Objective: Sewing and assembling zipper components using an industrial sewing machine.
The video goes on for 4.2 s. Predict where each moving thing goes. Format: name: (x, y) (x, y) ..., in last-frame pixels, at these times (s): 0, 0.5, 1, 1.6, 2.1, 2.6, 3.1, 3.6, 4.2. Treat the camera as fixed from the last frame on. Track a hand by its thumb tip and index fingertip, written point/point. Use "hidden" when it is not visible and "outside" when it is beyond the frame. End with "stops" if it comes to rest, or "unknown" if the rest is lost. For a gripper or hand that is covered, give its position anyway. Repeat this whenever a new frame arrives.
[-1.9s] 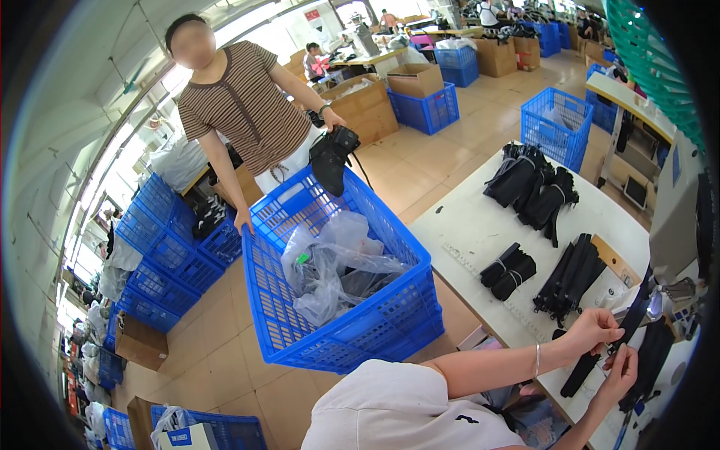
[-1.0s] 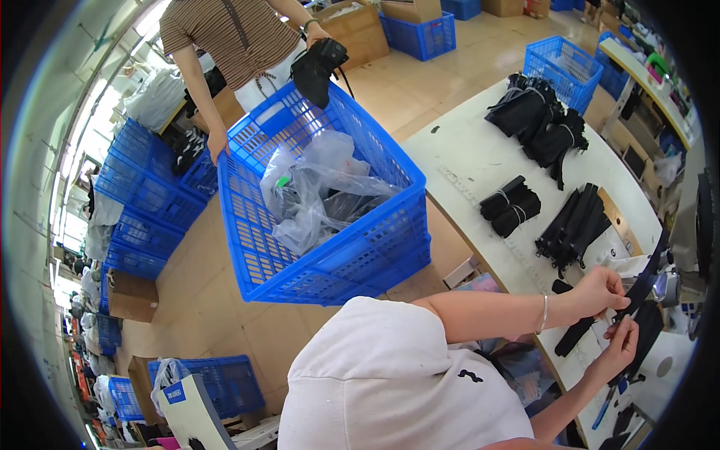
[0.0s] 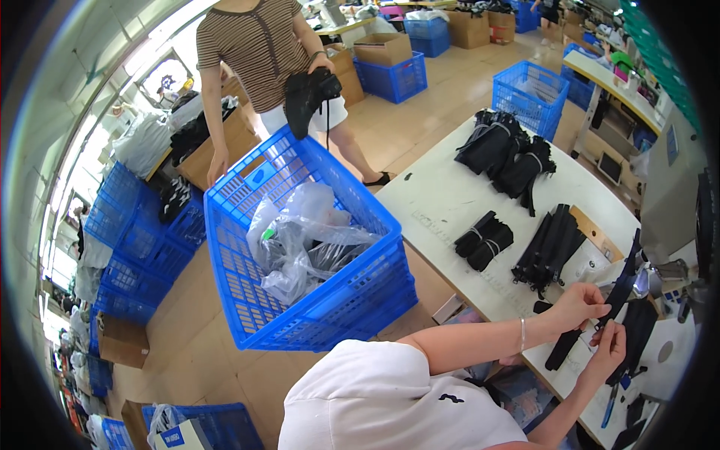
black zipper with fabric backing: (621, 289) (615, 293) (612, 294) (606, 292) (617, 279) (619, 260) (620, 252) hidden hidden
left hand: (606, 308)/(596, 310) (601, 309)/(592, 315) (595, 309)/(590, 315) (592, 305)/(588, 309) (610, 281)/(603, 286) (617, 254)/(616, 255) (615, 240)/(612, 243) (551, 265)/(545, 253) (611, 346)/(630, 312)
right hand: (612, 323)/(603, 332) (605, 324)/(597, 334) (601, 324)/(594, 332) (597, 323)/(589, 330) (613, 299)/(604, 307) (584, 342)/(574, 347) (613, 360)/(620, 353) (628, 348)/(631, 349) (635, 329)/(640, 327)

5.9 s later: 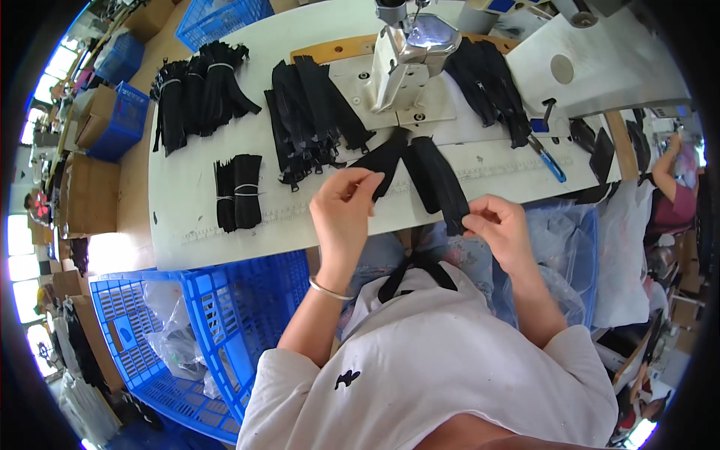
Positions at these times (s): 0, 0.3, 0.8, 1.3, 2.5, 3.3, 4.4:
black zipper: (441, 183) (376, 128) (375, 151) (373, 148) (401, 93) (397, 77) (378, 39)
black fabric strip: (385, 161) (357, 145) (367, 154) (367, 150) (390, 96) (386, 80) hidden
left hand: (371, 177)/(367, 173) (372, 182)/(379, 183) (397, 178)/(396, 190) (401, 171)/(396, 188) (393, 62)/(393, 80) (391, 97)/(401, 105) (373, 36)/(373, 40)
right hand: (463, 220)/(461, 216) (418, 191)/(418, 185) (407, 190)/(412, 191) (412, 189)/(417, 203) (419, 134)/(422, 150) (423, 109)/(419, 124) (430, 107)/(429, 121)

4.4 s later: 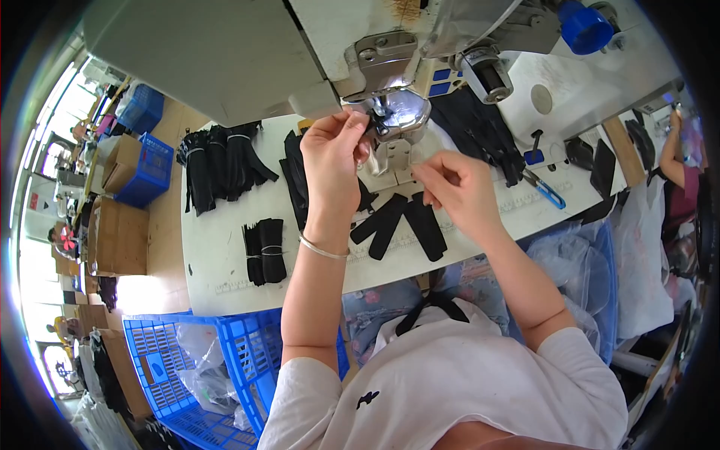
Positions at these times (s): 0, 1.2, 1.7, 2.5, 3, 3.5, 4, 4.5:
black zipper: hidden (475, 126) (477, 145) (446, 204) (437, 229) (384, 216) (381, 218) (380, 202)
black fabric strip: (386, 228) (386, 228) (386, 228) (386, 228) (384, 222) (365, 216) (374, 229) (376, 213)
left hand: (363, 114)/(363, 117) (377, 205)/(364, 198) (480, 187)/(470, 151) (441, 203)/(435, 212) (384, 240)/(371, 236) (379, 233)/(385, 235) (393, 235)/(396, 244) (392, 210)/(392, 227)
right hand: (418, 171)/(421, 181) (474, 125)/(483, 120) (486, 144)/(482, 136) (453, 271)/(446, 267) (456, 264)/(455, 259) (421, 256)/(420, 246) (411, 243)/(412, 243) (413, 242)/(416, 252)

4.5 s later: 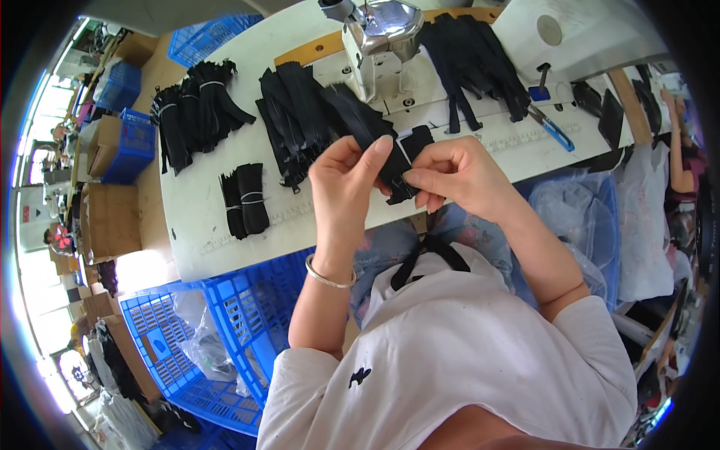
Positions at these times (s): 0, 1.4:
black zipper: (369, 133) (374, 74)
black fabric strip: (362, 135) (359, 42)
left hand: (383, 142)/(384, 162) (374, 77)/(376, 93)
right hand: (409, 178)/(414, 190) (401, 113)/(401, 125)

